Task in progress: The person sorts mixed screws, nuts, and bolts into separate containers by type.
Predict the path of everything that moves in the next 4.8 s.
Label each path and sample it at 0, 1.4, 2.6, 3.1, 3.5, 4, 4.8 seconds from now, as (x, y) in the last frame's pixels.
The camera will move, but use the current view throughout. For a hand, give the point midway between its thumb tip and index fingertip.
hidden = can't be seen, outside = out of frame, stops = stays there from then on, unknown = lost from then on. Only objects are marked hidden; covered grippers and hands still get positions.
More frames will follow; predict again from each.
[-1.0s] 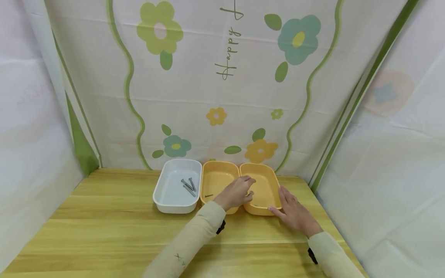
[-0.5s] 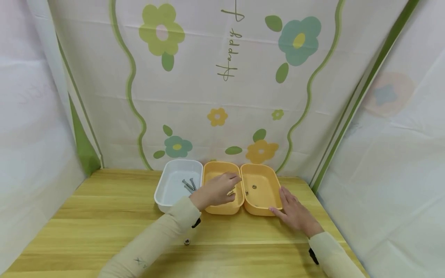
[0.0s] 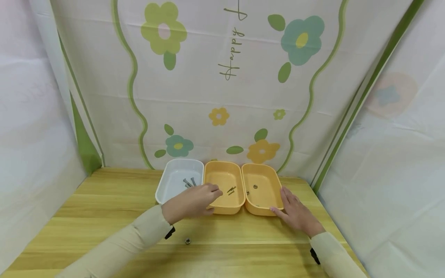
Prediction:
large silver metal nut: (188, 242) (189, 240) (209, 232) (230, 217) (242, 206) (254, 202) (265, 195)
left hand: (216, 205) (188, 245) (208, 238) (229, 221) (242, 211) (254, 205) (259, 189)

